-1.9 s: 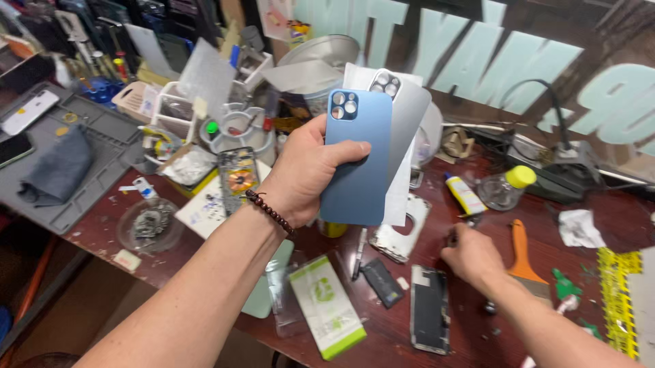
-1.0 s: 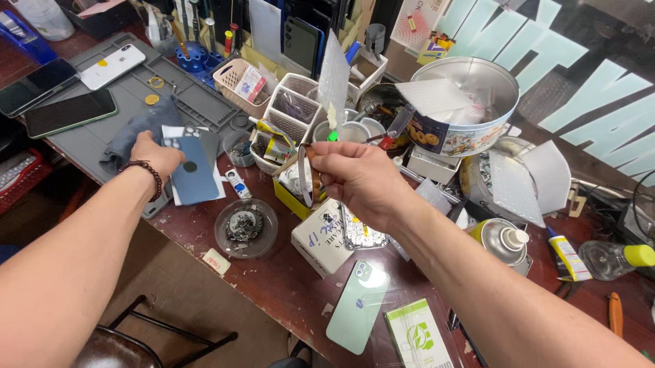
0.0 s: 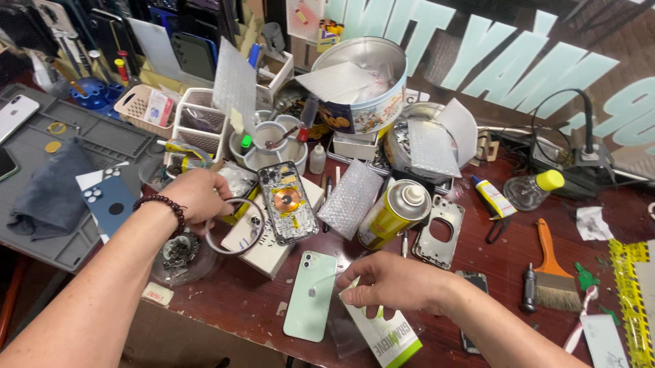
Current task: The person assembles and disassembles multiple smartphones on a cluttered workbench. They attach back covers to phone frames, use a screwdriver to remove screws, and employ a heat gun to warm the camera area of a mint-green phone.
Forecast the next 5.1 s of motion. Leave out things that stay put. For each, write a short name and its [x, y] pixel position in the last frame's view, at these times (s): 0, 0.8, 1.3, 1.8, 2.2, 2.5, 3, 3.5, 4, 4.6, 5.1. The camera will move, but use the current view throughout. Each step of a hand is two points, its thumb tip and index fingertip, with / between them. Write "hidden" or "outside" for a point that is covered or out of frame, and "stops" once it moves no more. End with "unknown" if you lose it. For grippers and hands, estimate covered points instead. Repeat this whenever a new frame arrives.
thin tape roll: [234, 226] [222, 207] stops
black phone screen assembly: [474, 307] [444, 308] [452, 302] [418, 236] [433, 223] [431, 229] stops
orange-handled paintbrush: [553, 271] [553, 271] [553, 271] [553, 271] [528, 270] [482, 273] [485, 224] [454, 258] stops
small grey and black screwdriver: [529, 288] [529, 288] [529, 288] [529, 288] [529, 288] [498, 280] [441, 265] [437, 279] stops
pale packet marked 12: [606, 342] [606, 342] [606, 342] [606, 342] [606, 342] [606, 342] [616, 363] [588, 345] [520, 278] [461, 230] [468, 234]
white and pink toothbrush: [581, 319] [581, 319] [581, 319] [581, 319] [581, 319] [581, 319] [581, 319] [550, 292] [476, 306] [478, 289] [478, 289]
mint-green iPhone: [311, 295] [311, 295] [311, 295] [311, 295] [311, 295] [311, 295] [311, 295] [311, 295] [311, 295] [287, 289] [302, 264]
left hand: [231, 210]/[226, 208] [415, 287]/[392, 290] [424, 277]/[415, 284] [380, 228]/[377, 218] [401, 269]/[401, 249] [454, 277]/[447, 238] [431, 269]/[432, 241] [476, 317]/[465, 306] [441, 250]/[430, 268] [279, 255]/[255, 251] [286, 238]/[273, 230]
right hand: [341, 298]/[338, 291] [440, 294]/[462, 270] [428, 284]/[425, 284] [452, 237]/[451, 231] [482, 247]/[502, 231] [442, 255]/[459, 233] [526, 320]/[543, 315] [517, 313]/[510, 310] [486, 252]/[474, 248] [416, 239]/[411, 237] [418, 244]/[410, 241]

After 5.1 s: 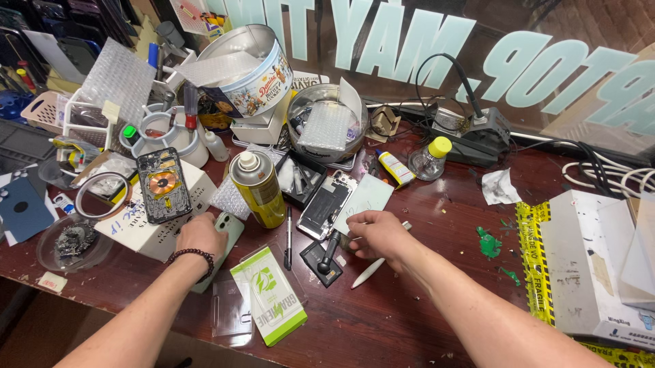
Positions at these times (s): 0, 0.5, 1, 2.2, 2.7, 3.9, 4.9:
mint-green iPhone: [217, 250] [261, 229] [537, 219] outside outside outside [575, 217]
green phone clamp fixture: outside outside outside outside outside [640, 223] [646, 226]
left hand: [227, 232]/[215, 226] [246, 238]/[249, 226] [441, 188]/[440, 190] [484, 197]/[490, 196] [517, 214]/[525, 214] [513, 230]/[515, 230] [457, 187]/[461, 193]
right hand: [351, 226]/[347, 225] [346, 231]/[342, 227] [452, 222]/[437, 208] [563, 244]/[556, 239] [549, 247]/[549, 233] [630, 221]/[621, 224] outside/[652, 232]

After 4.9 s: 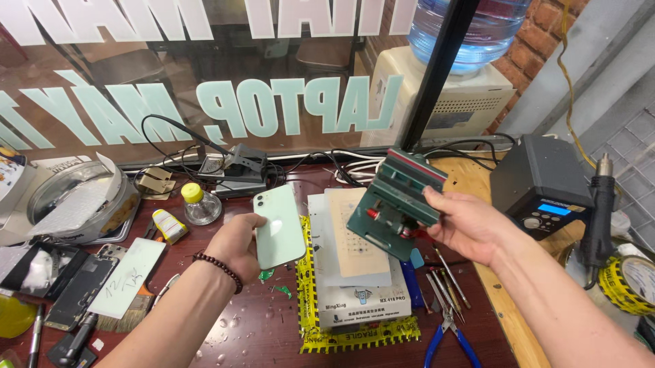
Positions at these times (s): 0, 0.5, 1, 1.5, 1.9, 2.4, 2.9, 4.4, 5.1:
mint-green iPhone: [278, 226] [279, 233] [353, 205] [358, 211] stops
green phone clamp fixture: [397, 202] [367, 230] [362, 248] [362, 248] [362, 248] [356, 248] stops
left hand: [263, 217]/[276, 220] [266, 227]/[278, 230] [333, 189]/[338, 184] [320, 208]/[320, 203] [319, 205]/[317, 195] [362, 173]/[346, 183] [362, 173]/[342, 185] [362, 174]/[365, 177] [364, 177]/[359, 181]
right hand: [431, 190]/[421, 203] [388, 208]/[384, 222] [386, 178]/[379, 185] [388, 207]/[390, 225] [399, 202]/[394, 223] [390, 222]/[390, 245] [386, 217]/[391, 233] [383, 221]/[385, 232] [381, 220]/[385, 230]

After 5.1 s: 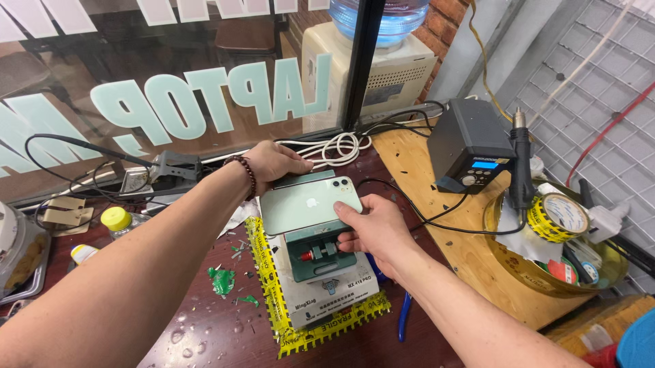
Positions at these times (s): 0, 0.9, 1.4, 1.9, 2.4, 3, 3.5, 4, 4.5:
left hand: [313, 164]/[308, 169] [308, 160]/[317, 166] [305, 163]/[311, 170] [306, 165]/[294, 173] [302, 164]/[290, 177] [302, 168]/[301, 173] [302, 166]/[294, 178] [293, 161]/[293, 171] [292, 165]/[290, 170]
right hand: [337, 205]/[343, 214] [341, 205]/[345, 210] [341, 204]/[346, 210] [338, 203]/[343, 209] [340, 200]/[344, 209] [348, 207]/[342, 212] [370, 196]/[359, 212] [354, 197]/[349, 213] [344, 203]/[340, 214]

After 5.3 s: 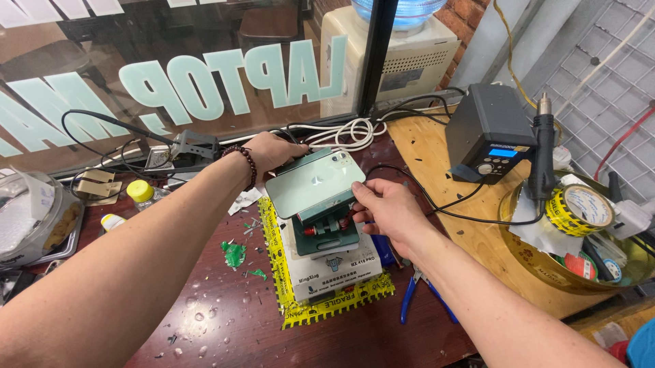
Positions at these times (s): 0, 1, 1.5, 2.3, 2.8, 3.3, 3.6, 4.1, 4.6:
mint-green iPhone: [315, 184] [314, 183] [314, 183] [319, 186] [325, 183] [326, 184] [325, 183] [329, 183] [320, 183]
green phone clamp fixture: [324, 220] [324, 220] [324, 219] [323, 221] [327, 218] [326, 221] [324, 223] [324, 221] [303, 224]
left hand: [307, 151]/[297, 163] [304, 144]/[303, 160] [308, 145]/[309, 157] [278, 176]/[288, 189] [283, 182]/[285, 197] [304, 173]/[302, 194] [319, 185]/[304, 204] [323, 185]/[308, 203] [307, 183]/[303, 195]
right hand: [355, 186]/[351, 198] [377, 254]/[370, 268] [384, 260]/[394, 263] [375, 203]/[370, 207] [350, 178]/[349, 177] [360, 221]/[370, 208] [359, 217]/[376, 211] [368, 224]/[395, 230] [329, 215]/[353, 180]

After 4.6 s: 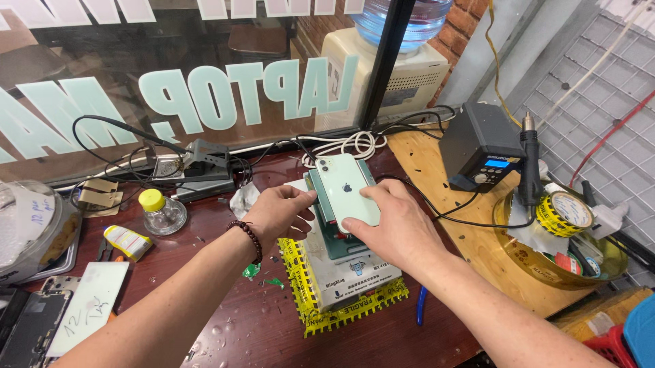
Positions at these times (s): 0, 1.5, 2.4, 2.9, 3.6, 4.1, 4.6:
mint-green iPhone: [347, 191] [368, 195] stops
green phone clamp fixture: [342, 230] [366, 222] stops
silver metal pen tool: hidden [346, 193] [276, 186] [273, 191] [369, 231] [365, 289] [345, 323]
blue-handled screwdriver: [396, 250] [396, 250] [395, 248] [401, 247] [478, 197] [505, 278] [473, 283]
bunch of thin metal hand tools: hidden [395, 258] [394, 256] [395, 256] [438, 239] hidden hidden
blue-handled cutting pliers: [423, 304] [423, 304] [423, 304] [423, 304] [423, 304] [423, 304] [422, 282]
left hand: [315, 193]/[309, 205] [370, 141]/[371, 150] [282, 133]/[293, 141] [297, 136]/[306, 147] [432, 201]/[421, 206] [375, 288]/[370, 275] [387, 278]/[381, 284]
right hand: [344, 223]/[364, 190] [389, 260]/[396, 244] [366, 242]/[386, 228] [354, 257]/[375, 233] [427, 186]/[409, 196] [423, 293]/[428, 273] [409, 299]/[411, 274]

